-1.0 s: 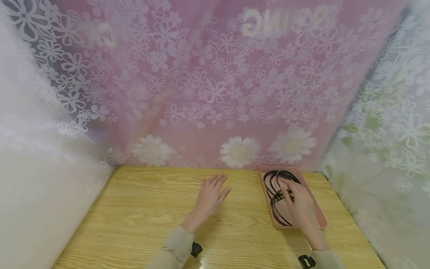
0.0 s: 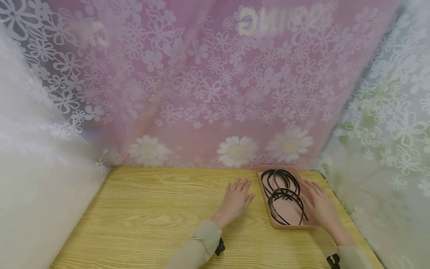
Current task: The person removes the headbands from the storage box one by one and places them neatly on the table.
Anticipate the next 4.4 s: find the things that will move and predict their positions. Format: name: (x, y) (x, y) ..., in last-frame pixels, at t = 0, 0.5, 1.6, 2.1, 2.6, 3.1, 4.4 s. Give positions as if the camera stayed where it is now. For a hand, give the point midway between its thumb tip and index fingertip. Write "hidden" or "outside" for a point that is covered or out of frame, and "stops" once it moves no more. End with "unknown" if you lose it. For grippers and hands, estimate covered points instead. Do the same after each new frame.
pink plastic storage tray: (289, 197) (289, 197) (288, 197) (288, 197) (287, 197) (285, 198) (279, 198)
left hand: (257, 187) (264, 190) (276, 201) unknown
right hand: (303, 188) (311, 194) (312, 199) (311, 200) (310, 200) (308, 201) (302, 202)

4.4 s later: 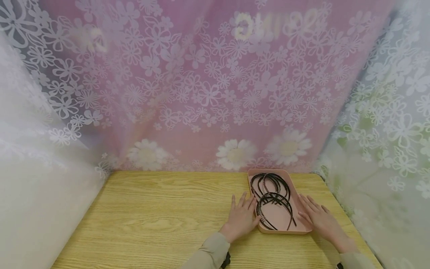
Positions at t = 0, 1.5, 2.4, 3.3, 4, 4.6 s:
pink plastic storage tray: (278, 201) (270, 202) (267, 202) (261, 203) (256, 202) (252, 202)
left hand: (263, 206) (254, 208) (250, 208) (244, 208) (238, 208) (234, 208)
right hand: (301, 204) (294, 205) (290, 205) (284, 205) (278, 204) (274, 205)

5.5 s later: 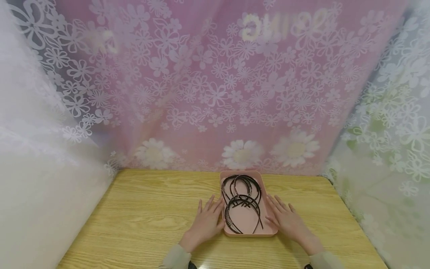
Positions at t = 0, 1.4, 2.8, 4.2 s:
pink plastic storage tray: (247, 204) (235, 204) (231, 205) (231, 212)
left hand: (229, 209) (216, 209) (213, 208) (212, 216)
right hand: (270, 206) (257, 208) (253, 209) (256, 217)

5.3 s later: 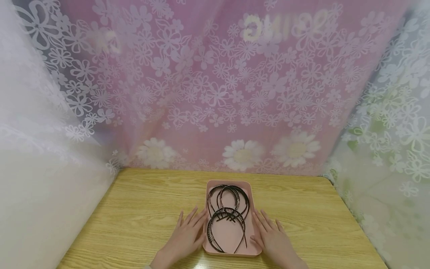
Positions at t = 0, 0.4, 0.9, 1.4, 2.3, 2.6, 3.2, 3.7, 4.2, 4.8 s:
black toothed headband: (234, 200) (234, 200) (234, 200) (234, 200) (234, 200) (234, 200) (237, 200) (236, 195) (233, 188) (233, 182)
left hand: (212, 223) (212, 223) (212, 223) (212, 213) (223, 188) (226, 192) (227, 192) (223, 187) (221, 181) (221, 176)
right hand: (255, 224) (254, 217) (253, 208) stops

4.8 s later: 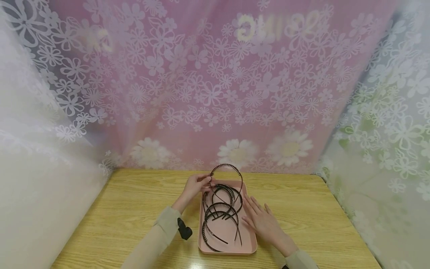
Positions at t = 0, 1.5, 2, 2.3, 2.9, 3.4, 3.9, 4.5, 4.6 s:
black toothed headband: (226, 181) (201, 177) (187, 178) (177, 179) (159, 180) (151, 182) (146, 185) (140, 193) (140, 193)
left hand: (216, 175) (191, 172) (177, 175) (168, 176) (150, 178) (142, 180) (136, 182) (131, 187) (131, 187)

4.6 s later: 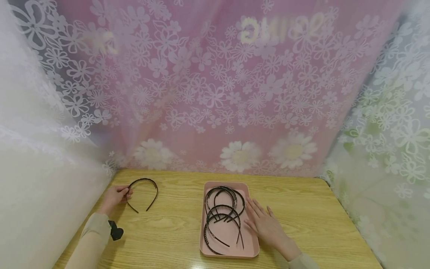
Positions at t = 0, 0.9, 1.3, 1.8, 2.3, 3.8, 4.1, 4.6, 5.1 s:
left hand: (134, 187) (135, 188) (135, 189) (135, 187) (136, 179) (177, 174) (188, 178) (205, 185) (220, 193)

